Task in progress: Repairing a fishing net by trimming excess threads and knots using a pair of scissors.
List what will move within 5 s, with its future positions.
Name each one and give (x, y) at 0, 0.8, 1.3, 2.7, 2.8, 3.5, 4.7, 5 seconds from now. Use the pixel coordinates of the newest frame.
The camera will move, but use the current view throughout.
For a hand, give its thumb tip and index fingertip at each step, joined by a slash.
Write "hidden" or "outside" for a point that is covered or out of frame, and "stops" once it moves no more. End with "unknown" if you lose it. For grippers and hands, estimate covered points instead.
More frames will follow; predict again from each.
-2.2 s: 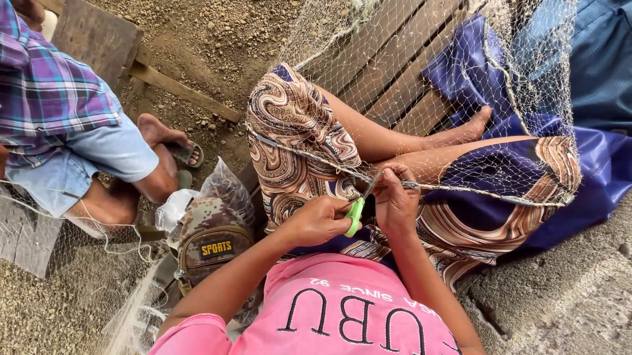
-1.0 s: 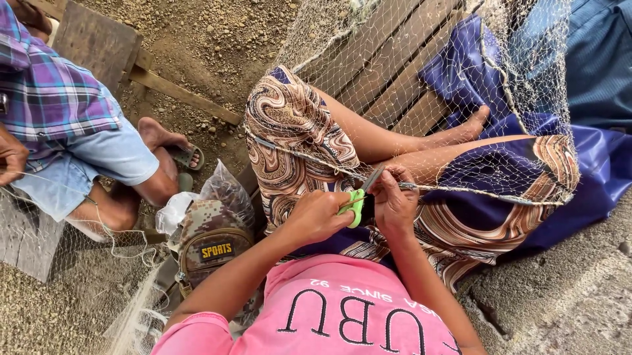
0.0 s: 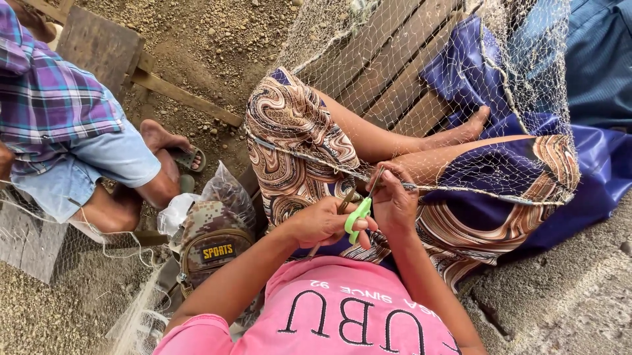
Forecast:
green-handled scissors: (362, 207) (362, 200) (363, 215) (358, 203) (360, 203) (332, 210) (324, 192) (321, 190)
wooden netting needle: (338, 211) (336, 211) (335, 215) (330, 209) (331, 210) (308, 209) hidden hidden
white fishing net: (425, 113) (424, 114) (423, 114) (422, 114) (422, 114) (412, 104) stops
left hand: (368, 226)/(370, 229) (372, 215)/(372, 220) (364, 235)/(367, 237) (362, 219)/(366, 224) (364, 220)/(368, 225) (336, 225)/(334, 231) (324, 207)/(328, 211) (320, 207)/(318, 211)
right hand: (386, 172)/(381, 163) (387, 174)/(384, 162) (389, 168)/(385, 166) (391, 172)/(389, 166) (391, 172)/(389, 166) (373, 151)/(374, 150) (364, 147)/(363, 145) (344, 152)/(351, 141)

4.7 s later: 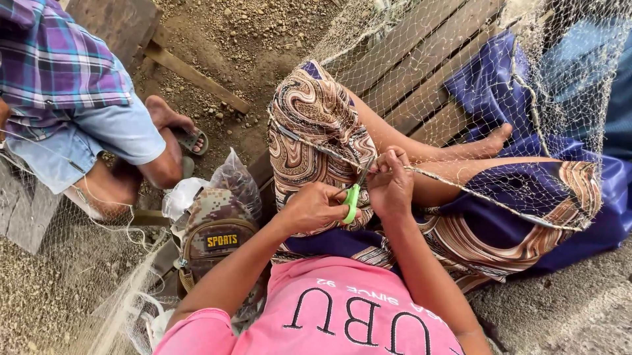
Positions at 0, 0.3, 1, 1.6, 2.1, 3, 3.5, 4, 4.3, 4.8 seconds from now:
green-handled scissors: (354, 194) (350, 192) (349, 195) (333, 231) (326, 225) (328, 228) (327, 238) stops
white fishing net: (446, 116) (448, 115) (449, 114) (454, 114) (458, 112) (461, 102) (461, 102) (461, 100) (458, 123) (458, 118)
left hand: (353, 210)/(355, 214) (348, 209)/(345, 213) (345, 213)/(330, 202) (319, 235)/(316, 229) (309, 230)/(308, 229) (314, 224)/(313, 227) (290, 144)/(304, 127) (270, 157)/(270, 153) (280, 202)/(286, 200) (307, 198)/(308, 184)
right hand: (392, 152)/(390, 150) (374, 155)/(382, 145) (388, 152)/(392, 148) (393, 153)/(394, 147) (382, 186)/(372, 182) (340, 230)/(334, 223) (351, 215)/(350, 210) (535, 210)/(525, 190) (603, 241)/(592, 238) (582, 223)/(600, 223)

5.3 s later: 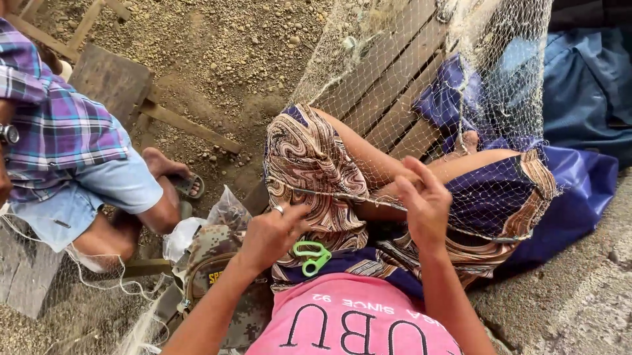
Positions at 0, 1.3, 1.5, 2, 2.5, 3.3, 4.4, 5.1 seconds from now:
green-handled scissors: (323, 256) (323, 252) (322, 250) (320, 257) (356, 230) (357, 203) (373, 209) (373, 209)
wooden netting needle: hidden (284, 267) (286, 266) (302, 250) (323, 230) (329, 216) (345, 214) (346, 212)
left hand: (306, 226)/(311, 209) (295, 251)/(304, 255) (298, 248)/(305, 249) (312, 269)/(308, 257) (350, 252)/(356, 244) (361, 225)/(365, 218) (375, 232)/(380, 226) (374, 233)/(379, 226)
right hand: (401, 180)/(406, 163) (529, 195)/(535, 193) (476, 184)/(484, 185) (435, 168)/(454, 168) (442, 167)/(443, 170) (417, 166)/(413, 155) (435, 152)/(425, 144) (427, 155)/(424, 147)

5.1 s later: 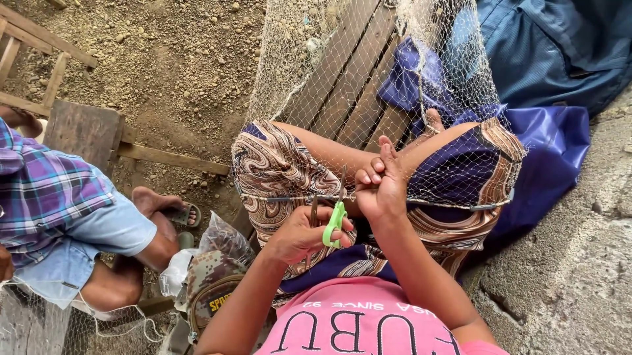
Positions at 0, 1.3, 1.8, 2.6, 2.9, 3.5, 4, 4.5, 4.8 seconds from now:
green-handled scissors: (339, 212) (307, 263) (307, 269) (304, 266) (311, 256) (331, 240) (326, 239) (329, 212) (324, 194)
wooden netting needle: (313, 221) (294, 274) (278, 283) (275, 283) (292, 265) (306, 243) (302, 243) (307, 217) hidden
left hand: (344, 236)/(349, 227) (303, 278)/(290, 274) (283, 276)/(293, 272) (296, 275)/(291, 275) (299, 272)/(303, 268) (337, 262)/(337, 255) (332, 261)/(334, 257) (332, 235)/(333, 231) (315, 208)/(315, 211)
right hand: (387, 146)/(384, 138) (394, 153)/(390, 147) (406, 175)/(408, 173) (396, 161)/(418, 157) (410, 156)/(413, 158) (409, 164)/(411, 166) (378, 169)/(378, 156) (363, 156)/(361, 155) (366, 154)/(364, 152)

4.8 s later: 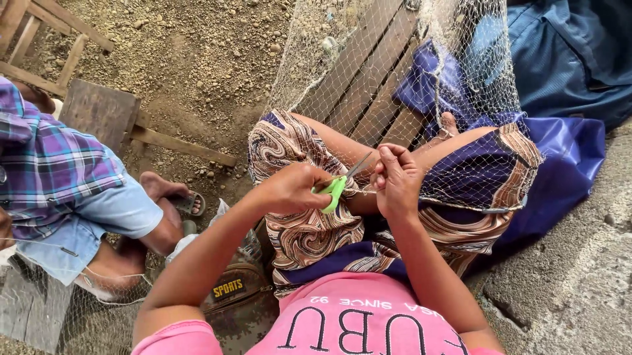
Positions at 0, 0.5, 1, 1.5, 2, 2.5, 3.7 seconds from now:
green-handled scissors: (340, 184) (348, 177) (353, 171) stops
left hand: (330, 198)/(329, 201) (342, 188)/(330, 195) (347, 185)/(333, 190) (350, 181)/(340, 189) (344, 183)/(338, 190) (344, 183)/(335, 191) (343, 183)/(330, 185)

